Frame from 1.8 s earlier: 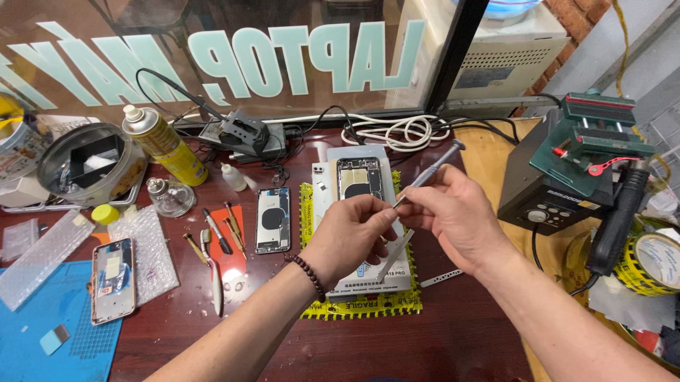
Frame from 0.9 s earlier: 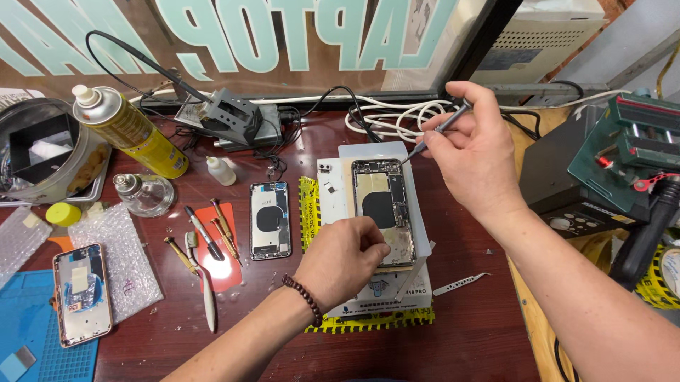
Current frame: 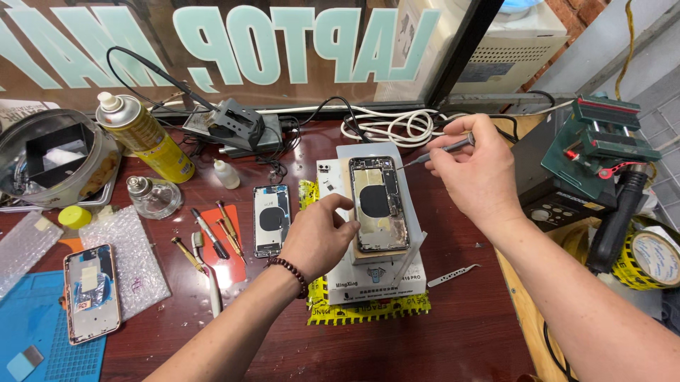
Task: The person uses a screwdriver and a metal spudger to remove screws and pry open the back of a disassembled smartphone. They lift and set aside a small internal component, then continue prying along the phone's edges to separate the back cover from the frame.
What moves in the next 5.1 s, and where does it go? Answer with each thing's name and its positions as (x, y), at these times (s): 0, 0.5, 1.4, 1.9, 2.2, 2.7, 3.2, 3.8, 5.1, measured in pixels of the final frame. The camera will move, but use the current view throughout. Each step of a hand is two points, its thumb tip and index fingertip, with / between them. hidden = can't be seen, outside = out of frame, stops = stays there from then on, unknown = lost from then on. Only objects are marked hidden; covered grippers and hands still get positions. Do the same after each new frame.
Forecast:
gray precision screwdriver: (433, 154) (420, 149) (404, 150) (401, 149) (397, 147) (384, 143) (386, 142) (383, 144) (376, 159)
left hand: (355, 224)/(349, 208) (356, 230)/(349, 190) (357, 233)/(352, 188) (357, 233)/(350, 189) (356, 233)/(350, 188) (359, 233)/(352, 187) (360, 233)/(352, 186) (359, 234)/(351, 187) (344, 189)/(339, 192)
right hand: (434, 148)/(448, 133) (423, 138)/(432, 131) (406, 138)/(410, 131) (405, 139)/(405, 123) (399, 136)/(402, 127) (370, 130)/(383, 122) (383, 128)/(380, 119) (369, 127)/(379, 121) (376, 146)/(376, 135)

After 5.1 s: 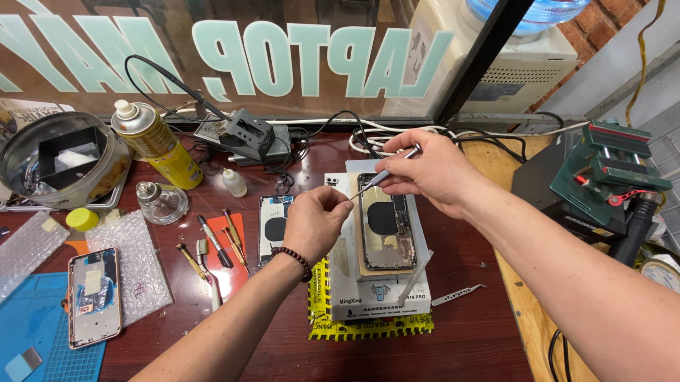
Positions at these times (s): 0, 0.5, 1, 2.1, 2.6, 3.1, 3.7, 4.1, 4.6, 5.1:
gray precision screwdriver: (384, 175) (402, 172) (434, 173) (426, 168) (425, 168) (425, 167) (410, 165) (406, 167) stops
left hand: (349, 204)/(344, 205) (341, 227)/(338, 224) (342, 231)/(341, 219) (358, 232)/(355, 210) (358, 232)/(355, 210) (359, 232)/(356, 211) (359, 233)/(356, 211) (358, 233)/(354, 212) (356, 233)/(353, 212) (357, 227)/(352, 209)
right hand: (384, 162)/(385, 152) (407, 158)/(408, 149) (439, 159)/(438, 151) (430, 159)/(431, 143) (426, 160)/(430, 143) (427, 159)/(430, 143) (406, 149)/(410, 143) (400, 145)/(398, 141) (400, 153)/(398, 143) (403, 152)/(398, 142)

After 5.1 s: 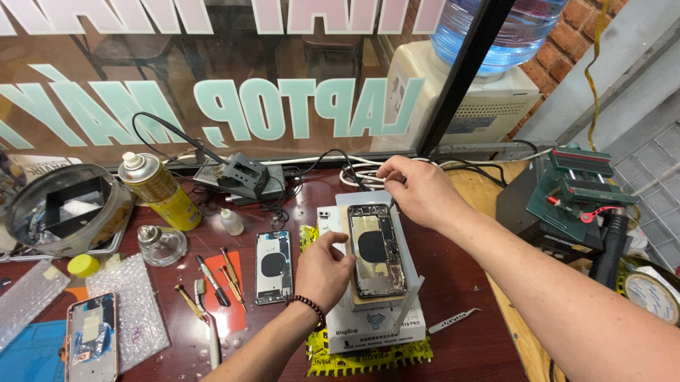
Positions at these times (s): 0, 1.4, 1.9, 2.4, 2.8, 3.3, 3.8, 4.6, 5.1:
gray precision screwdriver: (393, 199) (408, 195) (399, 194) (396, 195) (394, 196) (413, 189) (391, 205) (421, 206) (438, 200)
left hand: (352, 258)/(346, 241) (354, 265)/(353, 239) (354, 265)/(348, 236) (354, 264)/(352, 236) (354, 264)/(351, 236) (353, 264)/(347, 234) (359, 229)/(355, 230) (338, 256)/(335, 250) (337, 264)/(334, 250)
right hand: (390, 184)/(385, 175) (410, 186)/(405, 169) (388, 194)/(398, 180) (381, 193)/(380, 186) (392, 182)/(385, 180) (418, 178)/(409, 165) (401, 190)/(400, 175) (435, 190)/(431, 176) (452, 184)/(448, 172)

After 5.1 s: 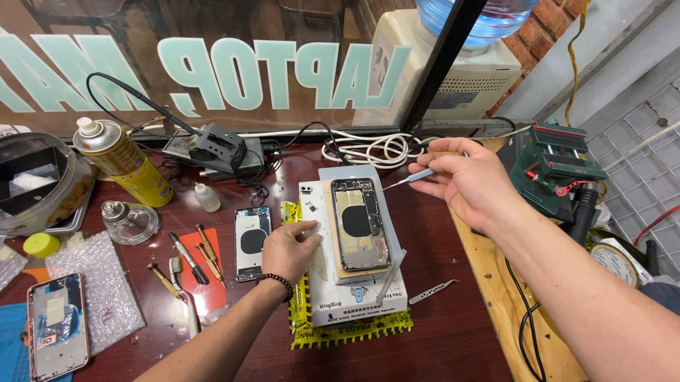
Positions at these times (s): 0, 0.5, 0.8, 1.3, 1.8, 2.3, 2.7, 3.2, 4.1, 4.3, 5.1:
gray precision screwdriver: (422, 174) (417, 185) (421, 196) (431, 248) (424, 279) (407, 277) stops
narrow phone logic board: (373, 209) (373, 209) (373, 209) (373, 209) (373, 209) (371, 208) (368, 208) (367, 207) (388, 172) (374, 174) (382, 184)
left hand: (318, 240)/(315, 226) (324, 224)/(319, 216) (369, 233)/(351, 221) (366, 233)/(350, 223) (364, 235)/(346, 230) (364, 231)/(349, 233) (368, 231)/(354, 228) (348, 222)/(341, 210) (384, 186)/(379, 170) (370, 179)/(375, 162) (360, 185)/(375, 159)
right hand: (435, 158)/(431, 146) (427, 168)/(423, 148) (428, 176)/(424, 159) (415, 235)/(417, 209) (406, 255)/(407, 231) (381, 203)/(379, 208) (363, 215)/(365, 214) (372, 213)/(370, 213) (406, 194)/(408, 188) (395, 196)/(395, 187) (395, 206)/(406, 188)

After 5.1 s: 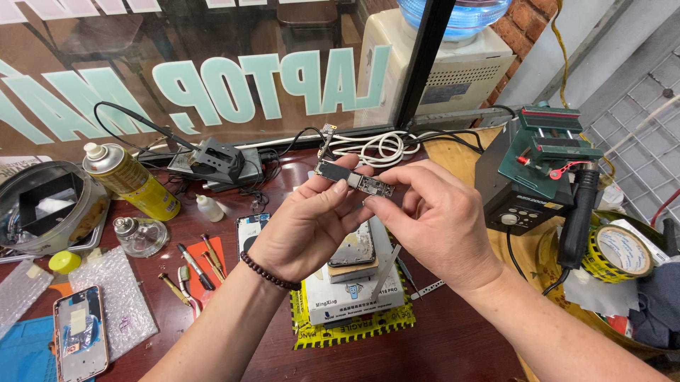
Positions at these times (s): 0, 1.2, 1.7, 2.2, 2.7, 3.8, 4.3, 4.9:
open dark phone housing with charging coil: (353, 242) (353, 242) (353, 242) (353, 242) (353, 242) (353, 242) (353, 242) (337, 225)
narrow phone logic board: (354, 179) (351, 191) (341, 183) (350, 199) (306, 212) (149, 301) (141, 313) (141, 313)
left hand: (340, 182)/(355, 157) (336, 191)/(352, 173) (350, 190)/(365, 183) (364, 190)/(369, 186) (318, 221)/(309, 211) (156, 311)/(141, 302) (306, 245)/(305, 241) (335, 247)/(325, 233)
right hand: (376, 201)/(384, 181) (365, 212)/(377, 198) (367, 194)/(352, 172) (379, 179)/(373, 179) (370, 195)/(366, 178) (388, 197)/(385, 195) (380, 230)/(383, 219) (374, 234)/(378, 224)

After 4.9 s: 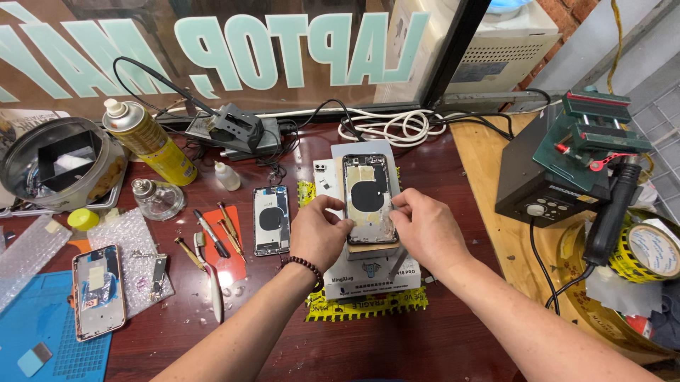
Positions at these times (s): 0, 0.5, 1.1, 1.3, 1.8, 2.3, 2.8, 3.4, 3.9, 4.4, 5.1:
open dark phone housing with charging coil: (369, 198) (367, 196) (370, 196) (370, 195) (368, 196) (374, 180) (370, 177) (378, 174) (381, 175) (377, 175) (366, 187)
left hand: (351, 224)/(341, 210) (353, 224)/(342, 211) (351, 224)/(340, 211) (351, 224)/(340, 211) (352, 225)/(342, 210) (342, 208)/(346, 208) (361, 191)/(369, 190) (379, 195)/(384, 190) (376, 197)/(381, 192) (360, 196)/(365, 191) (343, 200)/(350, 200)
right hand: (393, 213)/(397, 204) (396, 213)/(398, 206) (393, 214)/(396, 208) (393, 214)/(396, 207) (387, 210)/(392, 207) (396, 195)/(396, 198) (393, 196)/(389, 197) (393, 192)/(391, 188) (396, 189)/(394, 184) (407, 187)/(406, 182) (398, 194)/(396, 191)

